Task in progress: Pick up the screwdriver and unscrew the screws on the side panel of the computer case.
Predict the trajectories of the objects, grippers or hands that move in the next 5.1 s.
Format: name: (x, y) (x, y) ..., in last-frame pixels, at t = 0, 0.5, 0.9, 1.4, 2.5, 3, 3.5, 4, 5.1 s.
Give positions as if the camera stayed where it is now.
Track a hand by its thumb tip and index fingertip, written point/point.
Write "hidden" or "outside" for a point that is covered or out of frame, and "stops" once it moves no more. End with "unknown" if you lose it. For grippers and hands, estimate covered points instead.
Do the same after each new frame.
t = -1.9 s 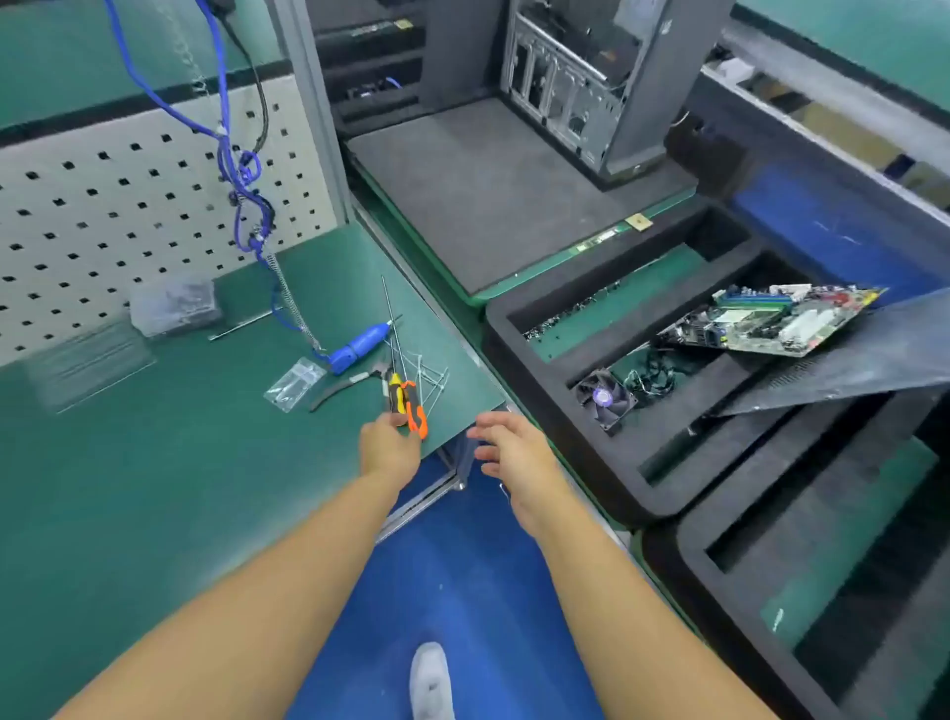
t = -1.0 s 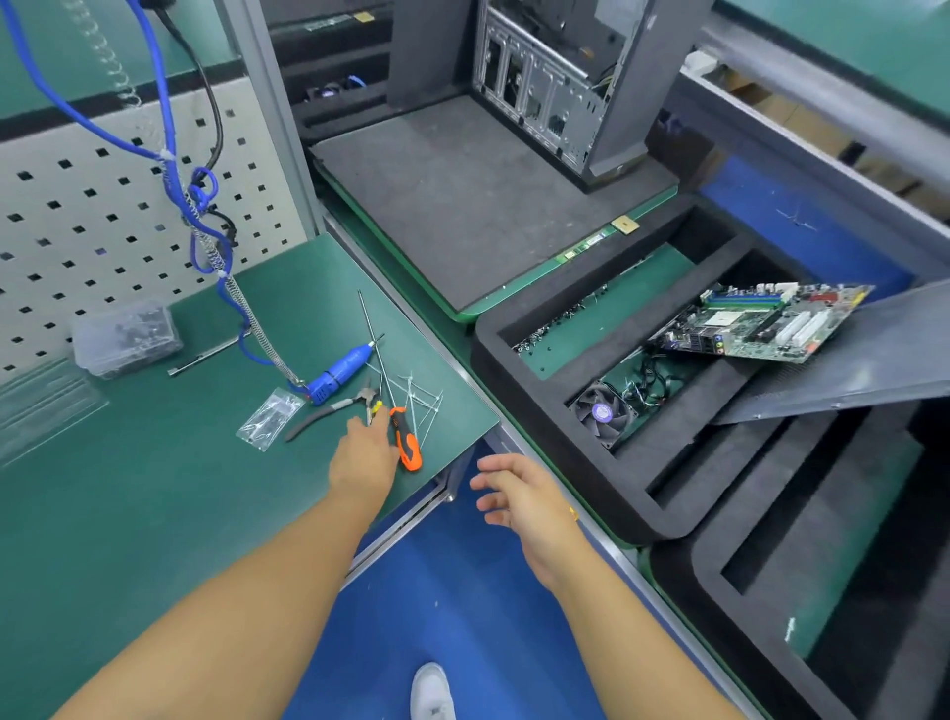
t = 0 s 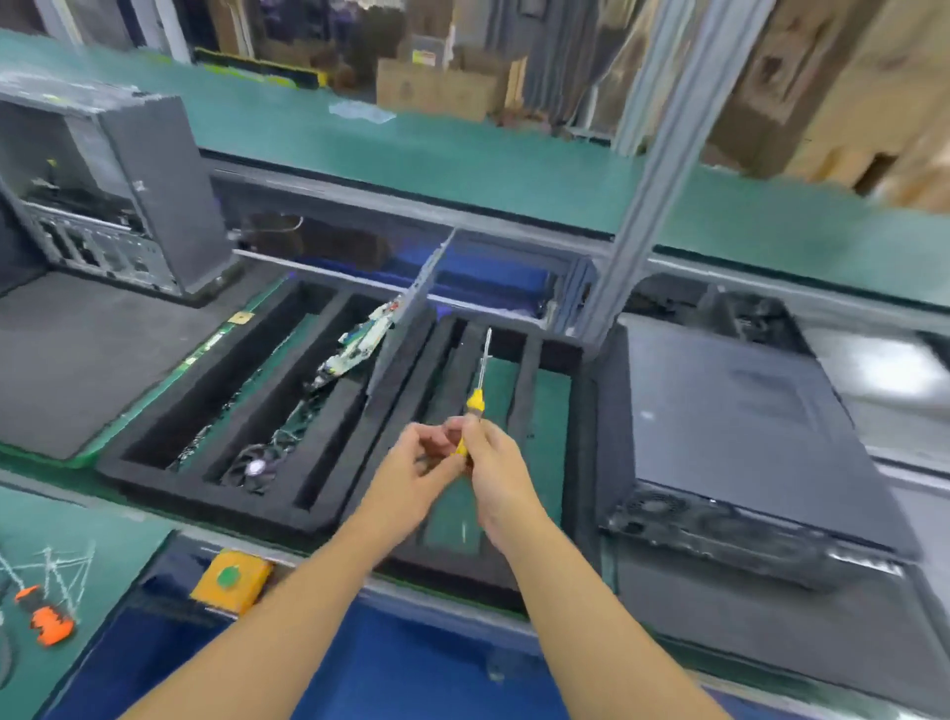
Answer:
yellow and black screwdriver: (473, 411) (834, 508) outside outside outside outside (948, 639) outside outside
left hand: (458, 462)/(446, 453) (750, 495)/(756, 488) (882, 562)/(890, 510) (891, 560)/(912, 550) (892, 562)/(912, 549) (892, 564)/(902, 519) stops
right hand: (464, 422)/(441, 434) (802, 507)/(796, 503) outside/(920, 587) outside/(936, 613) (949, 629)/(913, 615) (945, 632)/(936, 649) (907, 607)/(919, 636) (938, 630)/(935, 653) outside/(927, 663)

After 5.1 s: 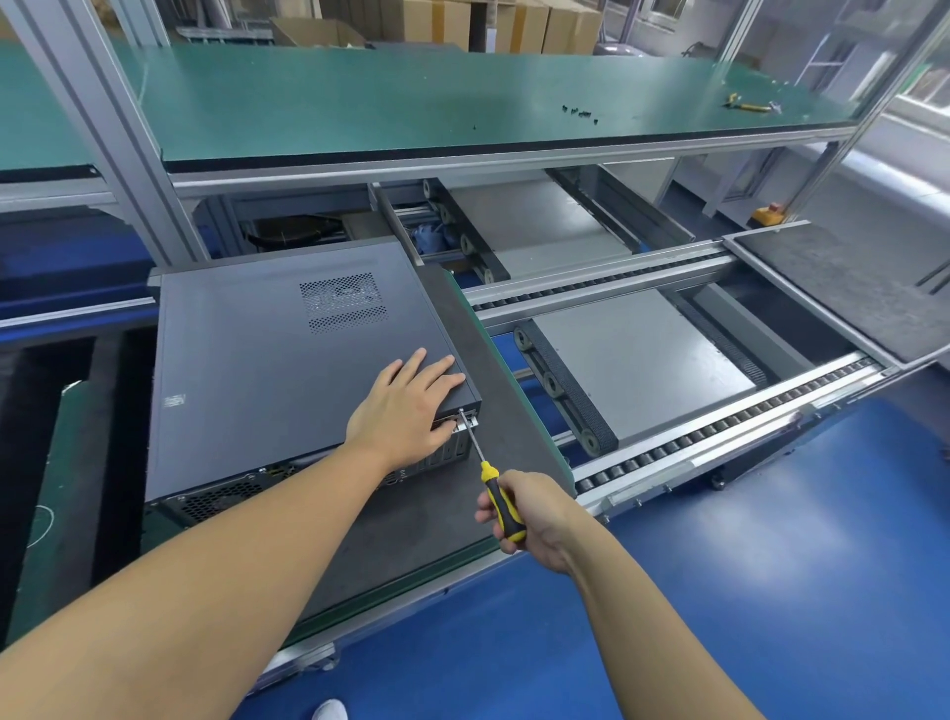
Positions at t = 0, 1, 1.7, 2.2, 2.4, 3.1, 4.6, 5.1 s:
left hand: (455, 418)/(458, 369) (452, 423)/(458, 373) (450, 417)/(458, 373) (452, 417)/(459, 373) (447, 419)/(457, 374) (444, 420)/(457, 387) (463, 407)/(469, 419) (469, 411)/(472, 419)
right hand: (497, 485)/(479, 508) (501, 477)/(484, 501) (497, 478)/(492, 487) (500, 487)/(481, 499) (493, 486)/(498, 489) (485, 479)/(498, 486) (485, 481)/(500, 469) (494, 461)/(480, 483)

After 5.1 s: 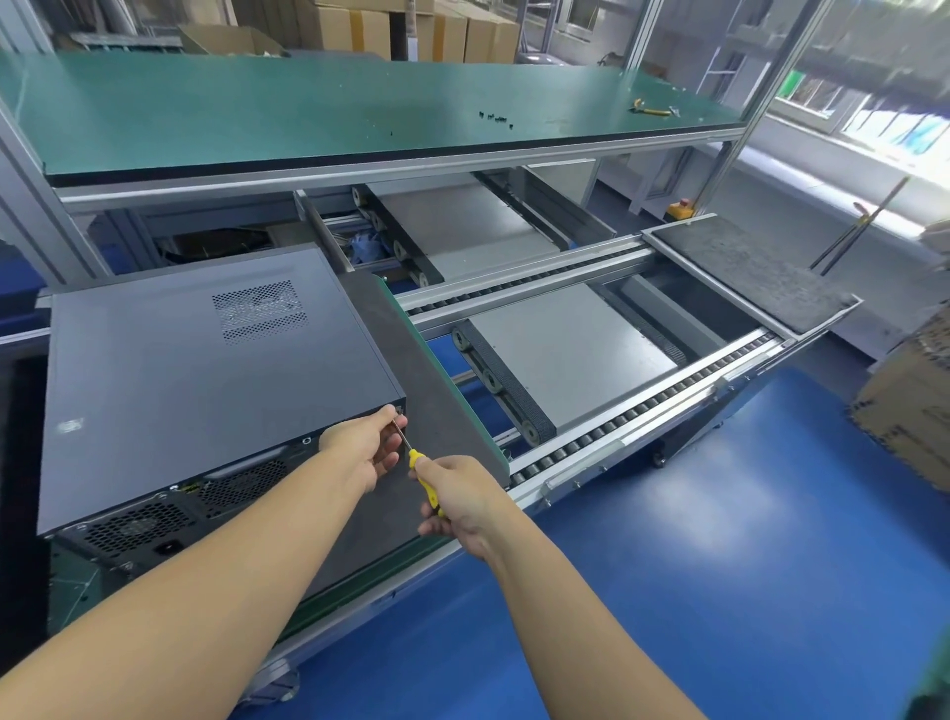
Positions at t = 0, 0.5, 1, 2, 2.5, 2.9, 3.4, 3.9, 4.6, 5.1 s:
yellow and black screwdriver: (420, 466) (423, 474) (287, 491) (170, 563) (170, 555) (193, 557) (180, 563) (186, 577) (194, 579) (197, 577)
left hand: (396, 410)/(400, 418) (362, 439)/(361, 432) (240, 479)/(265, 472) (192, 516)/(180, 516) (190, 513)/(188, 508) (201, 508)/(202, 514) (204, 504)/(194, 521) (203, 507)/(197, 517) stops
right hand: (418, 454)/(407, 478) (421, 470)/(409, 488) (286, 495)/(267, 505) (180, 569)/(165, 580) (181, 561)/(171, 579) (198, 563)/(202, 585) (191, 566)/(171, 608) (206, 568)/(165, 620) (206, 571)/(185, 613) (212, 561)/(210, 600)

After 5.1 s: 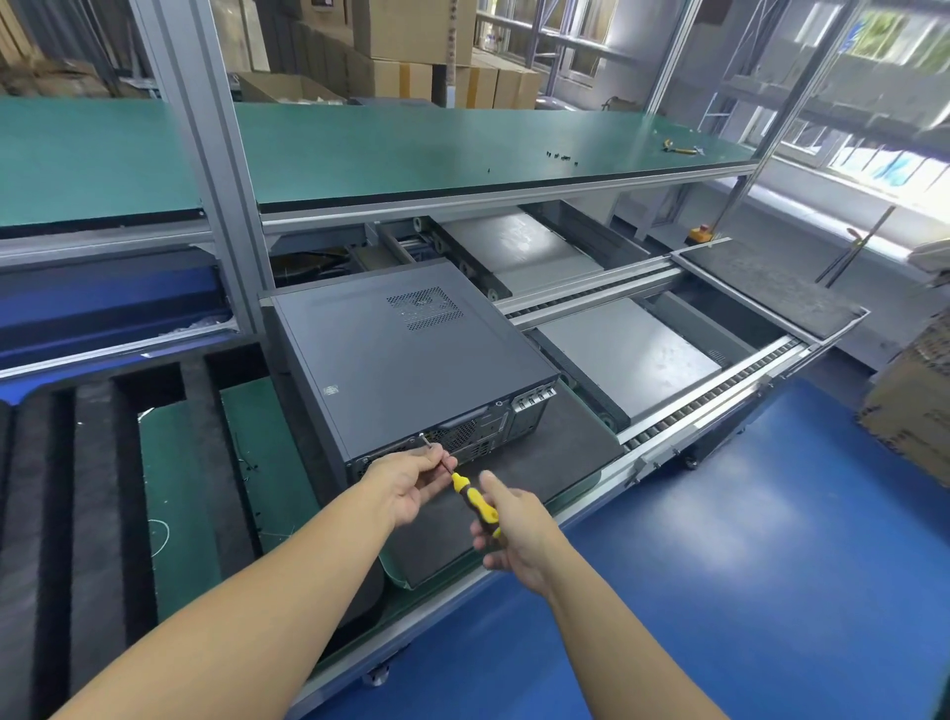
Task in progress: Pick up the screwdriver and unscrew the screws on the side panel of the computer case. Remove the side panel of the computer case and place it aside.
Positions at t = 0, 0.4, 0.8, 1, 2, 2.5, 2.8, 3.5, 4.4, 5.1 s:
yellow and black screwdriver: (466, 490) (466, 482) (469, 487) (470, 482) (463, 494) (462, 490) (474, 491) (431, 475) (353, 494) (538, 414)
left hand: (442, 453)/(445, 451) (445, 444)/(446, 448) (439, 445)/(445, 447) (447, 444)/(450, 454) (428, 436)/(438, 441) (425, 440)/(435, 441) (409, 461)/(417, 457) (343, 533)/(366, 517) (249, 515)/(275, 500) (423, 368)/(435, 352)
right hand: (479, 477)/(474, 507) (464, 491)/(476, 491) (481, 488)/(470, 496) (474, 489)/(474, 486) (482, 486)/(451, 511) (461, 501)/(465, 499) (474, 498)/(492, 504) (433, 480)/(433, 487) (358, 501)/(351, 489) (536, 417)/(527, 407)

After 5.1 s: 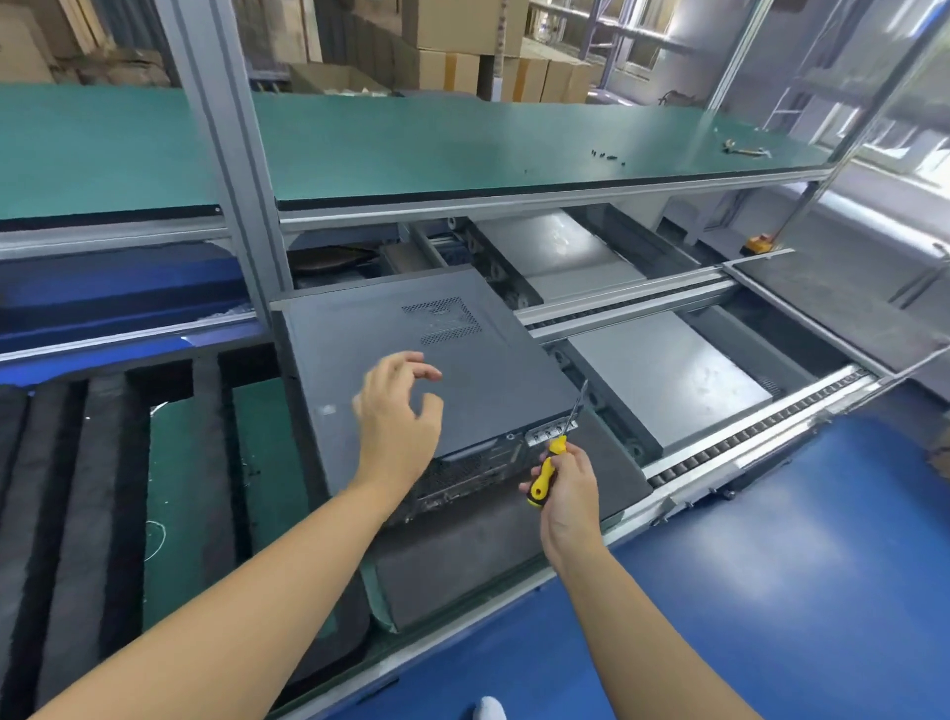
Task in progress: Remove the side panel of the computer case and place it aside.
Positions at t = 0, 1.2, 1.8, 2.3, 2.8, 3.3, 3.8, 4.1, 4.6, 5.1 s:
dark gray vented side panel: (423, 368) (423, 368) (423, 368) (428, 366) (432, 364) (431, 371) (431, 356) (429, 343) (431, 287) (317, 298)
left hand: (425, 398)/(438, 382) (526, 409)/(515, 378) (444, 466)/(437, 395) (434, 467)/(432, 397) (428, 467)/(432, 397) (435, 466)/(434, 403) (432, 437)/(427, 377) (413, 417)/(417, 355) (390, 383)/(377, 314) (199, 428)/(246, 373)
right hand: (551, 458)/(542, 445) (578, 414)/(571, 404) (489, 430)/(495, 445) (465, 432)/(461, 442) (459, 440)/(461, 444) (468, 444)/(470, 445) (468, 398)/(466, 406) (463, 376)/(462, 376) (450, 322)/(453, 320) (358, 290)/(367, 285)

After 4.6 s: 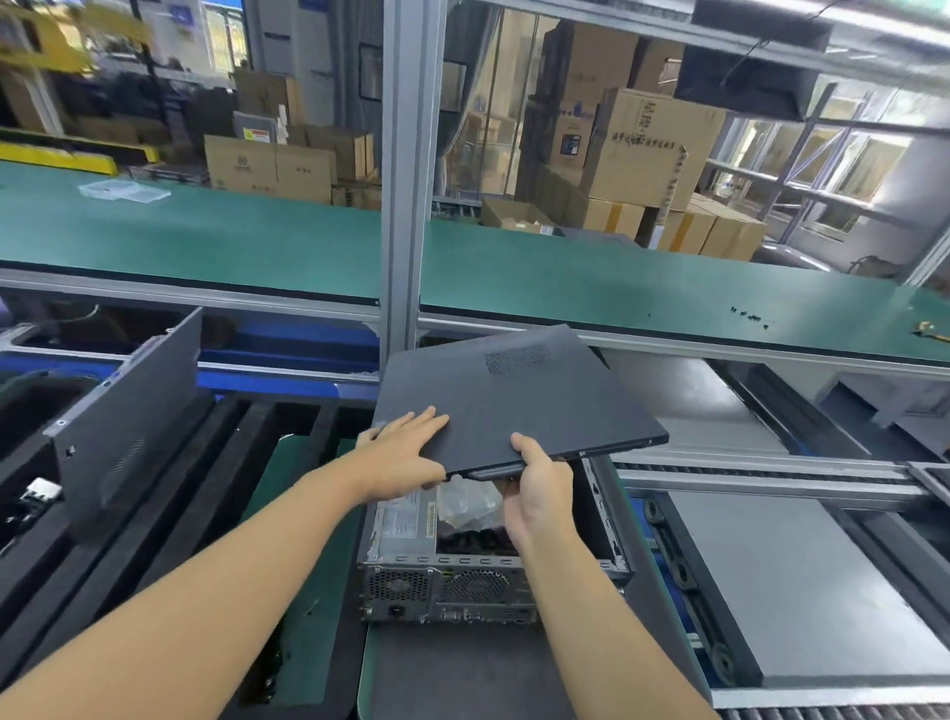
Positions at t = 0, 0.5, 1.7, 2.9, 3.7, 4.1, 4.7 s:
dark gray vented side panel: (505, 404) (409, 390) (225, 359) (148, 441) stops
left hand: (433, 479)/(448, 416) (285, 466)/(334, 434) (133, 452)/(136, 471) (90, 475)/(71, 503) (160, 528)/(141, 566) (282, 483)/(272, 514) (433, 455)/(447, 444)
right hand: (504, 441)/(512, 440) (433, 393)/(441, 391) (179, 304)/(195, 317) (108, 380)/(95, 360) (184, 424)/(168, 420) (313, 426)/(295, 425) (474, 468)/(451, 446)

